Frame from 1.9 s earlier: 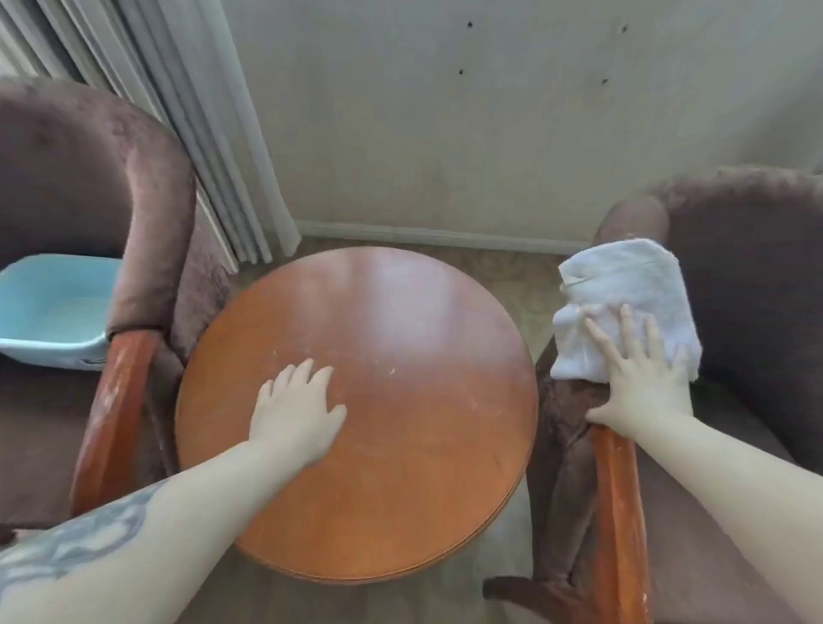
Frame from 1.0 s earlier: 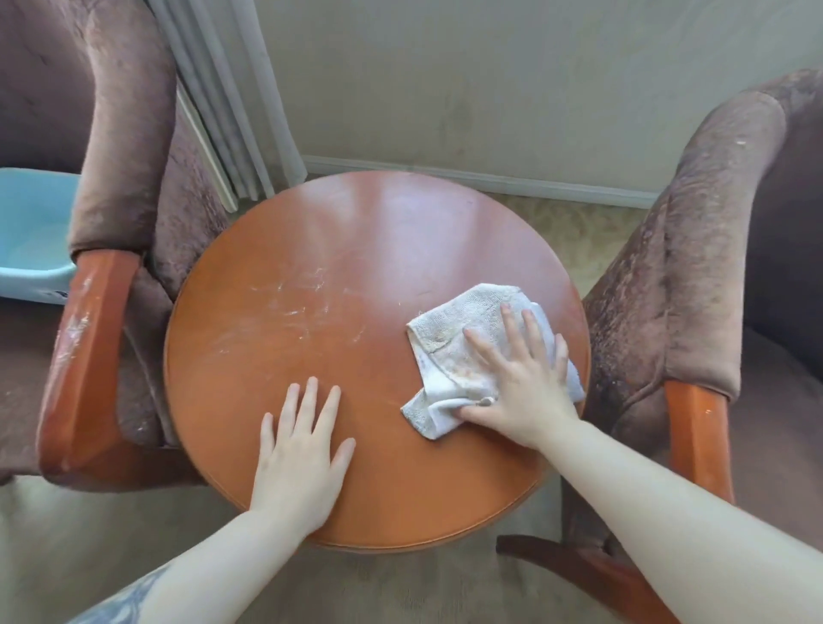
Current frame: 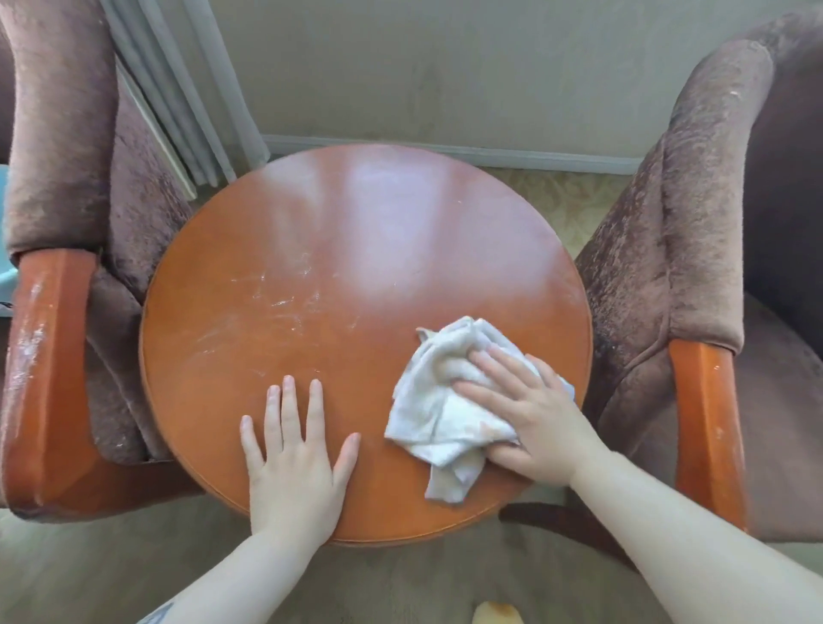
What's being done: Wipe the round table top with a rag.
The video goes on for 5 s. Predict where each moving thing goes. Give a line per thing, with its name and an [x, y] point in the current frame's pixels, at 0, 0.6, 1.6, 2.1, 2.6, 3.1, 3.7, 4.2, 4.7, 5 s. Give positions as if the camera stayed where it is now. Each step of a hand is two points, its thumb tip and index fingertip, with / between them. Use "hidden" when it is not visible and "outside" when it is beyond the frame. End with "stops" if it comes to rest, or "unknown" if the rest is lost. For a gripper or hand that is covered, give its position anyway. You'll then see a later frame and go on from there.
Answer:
white cloth rag: [463, 398] [477, 367] [463, 372] [450, 373] [442, 394] [472, 405] [511, 282] [502, 249] [551, 237] [519, 312]
left hand: [350, 433]/[310, 385] [360, 425]/[352, 384] [354, 386]/[351, 353] [366, 381]/[353, 346] [366, 382]/[354, 347] [368, 375]/[358, 341] stops
right hand: [484, 440]/[456, 381] [428, 398]/[457, 344] [425, 408]/[444, 347] [437, 440]/[428, 376] [460, 456]/[432, 399] [513, 437]/[467, 388] [502, 317]/[512, 266] [486, 281]/[501, 239] [522, 262]/[546, 228] [542, 337]/[521, 294]

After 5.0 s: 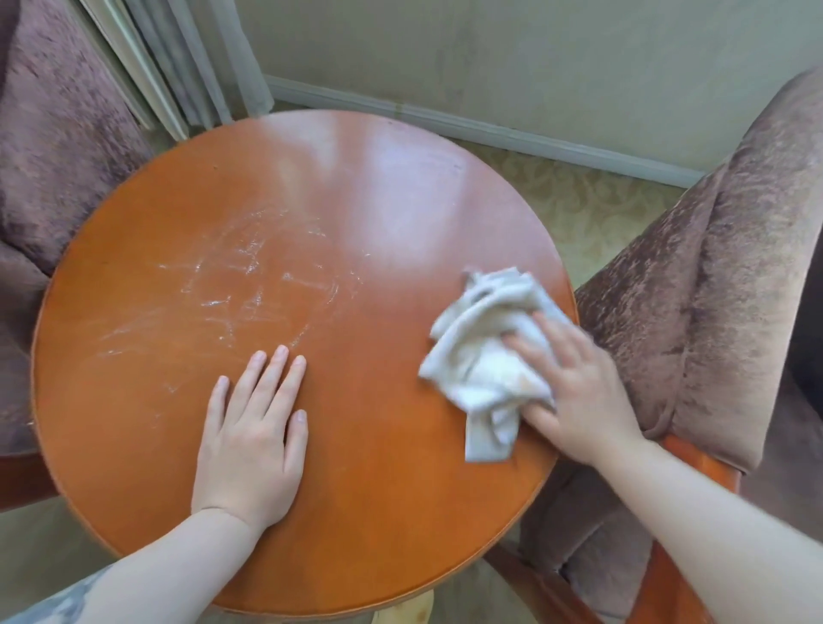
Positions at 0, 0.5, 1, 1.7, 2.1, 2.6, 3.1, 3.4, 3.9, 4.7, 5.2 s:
white cloth rag: [496, 356] [461, 333] [479, 337] [391, 393] [425, 341] [420, 341] [411, 340] [471, 241] [437, 212] [471, 193] [454, 174]
left hand: [300, 406]/[296, 358] [299, 407]/[299, 359] [295, 408]/[295, 359] [291, 412]/[290, 365] [293, 411]/[293, 362] [316, 425]/[333, 385] [326, 402]/[327, 362] [337, 400]/[341, 361] [328, 401]/[334, 359] [346, 380]/[344, 345] [344, 381]/[344, 344]
right hand: [516, 392]/[502, 335] [484, 362]/[460, 307] [470, 390]/[490, 346] [371, 448]/[379, 378] [395, 386]/[425, 329] [420, 399]/[421, 330] [434, 394]/[407, 333] [444, 280]/[469, 231] [412, 255]/[433, 206] [449, 227]/[477, 183] [427, 207]/[455, 166]

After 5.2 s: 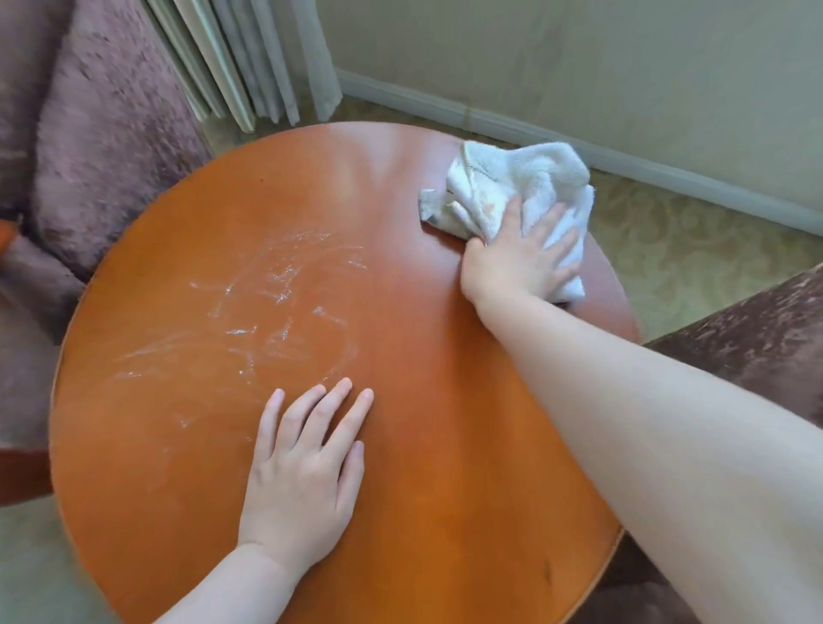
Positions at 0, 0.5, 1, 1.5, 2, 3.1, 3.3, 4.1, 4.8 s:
white cloth rag: [517, 210] [442, 157] [365, 139] [292, 233] [357, 330] [394, 402] [305, 501] [319, 455] [222, 498]
left hand: [356, 441]/[363, 394] [350, 440]/[360, 393] [354, 441]/[364, 396] [348, 439]/[358, 391] [258, 448]/[263, 407] [208, 524]/[233, 476] [189, 528]/[220, 495] [132, 557]/[96, 481] [86, 542]/[49, 464]
right hand: [480, 244]/[519, 200] [412, 200]/[431, 159] [352, 190]/[355, 141] [320, 273]/[294, 229] [400, 358]/[358, 317] [340, 467]/[386, 426] [328, 580]/[298, 505] [286, 522]/[306, 449] [289, 524]/[227, 476]

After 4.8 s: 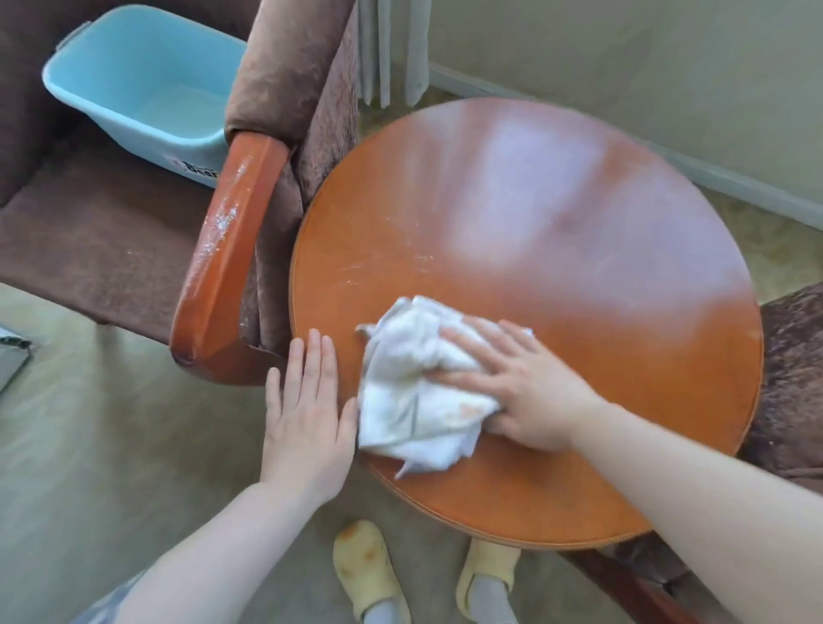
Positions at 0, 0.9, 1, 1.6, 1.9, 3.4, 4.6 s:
white cloth rag: [427, 382] [428, 301] [449, 242] [369, 347] [474, 324] [605, 295] [516, 339]
left hand: [344, 396]/[316, 336] [417, 431]/[284, 339] [422, 436]/[283, 342] [356, 423]/[297, 348] [337, 413]/[311, 353] [437, 384]/[403, 334] [420, 371]/[384, 320]
right hand: [480, 407]/[434, 365] [464, 329]/[435, 280] [451, 289]/[456, 234] [361, 420]/[352, 351] [494, 362]/[488, 308] [552, 326]/[592, 294] [552, 378]/[518, 322]

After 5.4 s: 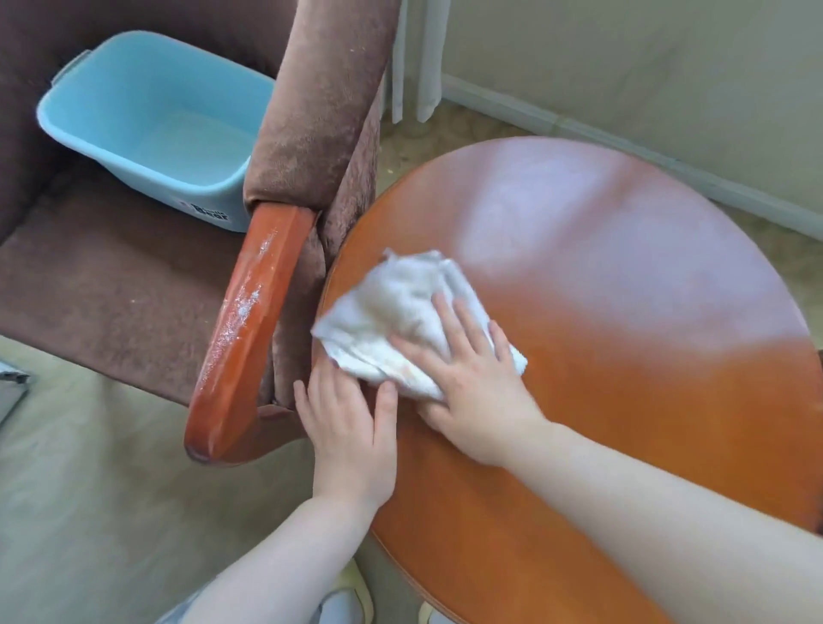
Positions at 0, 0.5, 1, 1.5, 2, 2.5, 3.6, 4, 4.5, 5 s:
white cloth rag: [411, 325] [379, 312] [414, 340] [525, 428] [546, 407] [584, 369] [678, 187] [636, 203] [522, 201] [584, 239]
left hand: [386, 381]/[361, 353] [393, 380]/[332, 338] [415, 415]/[375, 352] [418, 348]/[401, 305] [412, 351]/[396, 304] [425, 315]/[411, 279] [426, 312]/[406, 280] [424, 313]/[404, 281] [420, 317]/[394, 280] [423, 300]/[395, 273]
right hand: [425, 393]/[397, 327] [409, 364]/[368, 315] [466, 387]/[413, 343] [578, 469]/[529, 407] [600, 434]/[551, 389] [647, 403]/[596, 349] [650, 214]/[679, 180] [661, 229]/[648, 188] [556, 230]/[538, 189] [595, 276]/[598, 243]

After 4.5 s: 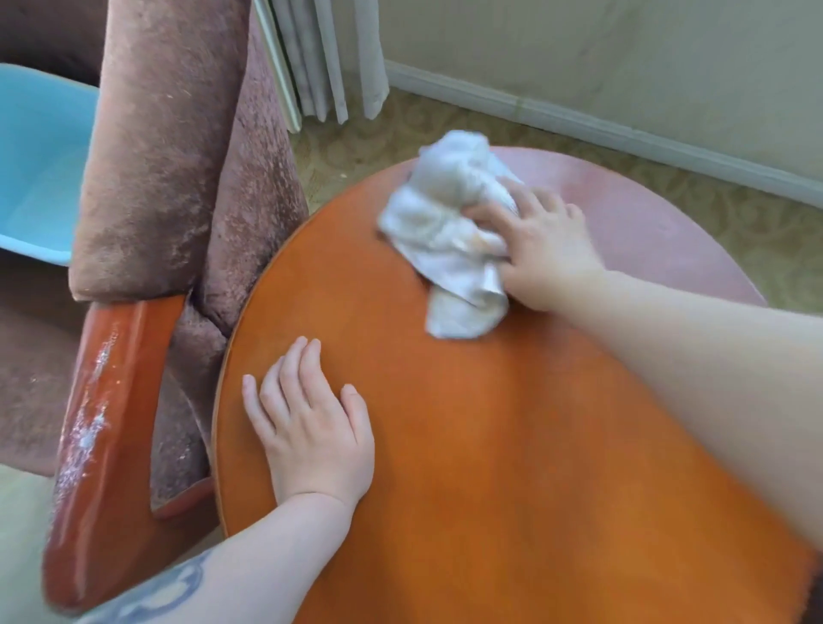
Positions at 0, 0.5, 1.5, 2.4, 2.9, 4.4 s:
white cloth rag: [454, 229] [528, 270] [652, 507] [817, 405] [733, 269] [544, 437]
left hand: [339, 389]/[306, 347] [334, 375]/[302, 342] [419, 474]/[422, 433] [500, 471]/[479, 406] [521, 437]/[487, 379] [522, 442]/[467, 371]
right hand: [495, 261]/[472, 213] [542, 315]/[545, 272] [558, 553]/[620, 502] [775, 432]/outside [688, 291]/[720, 254] [580, 523]/[556, 462]

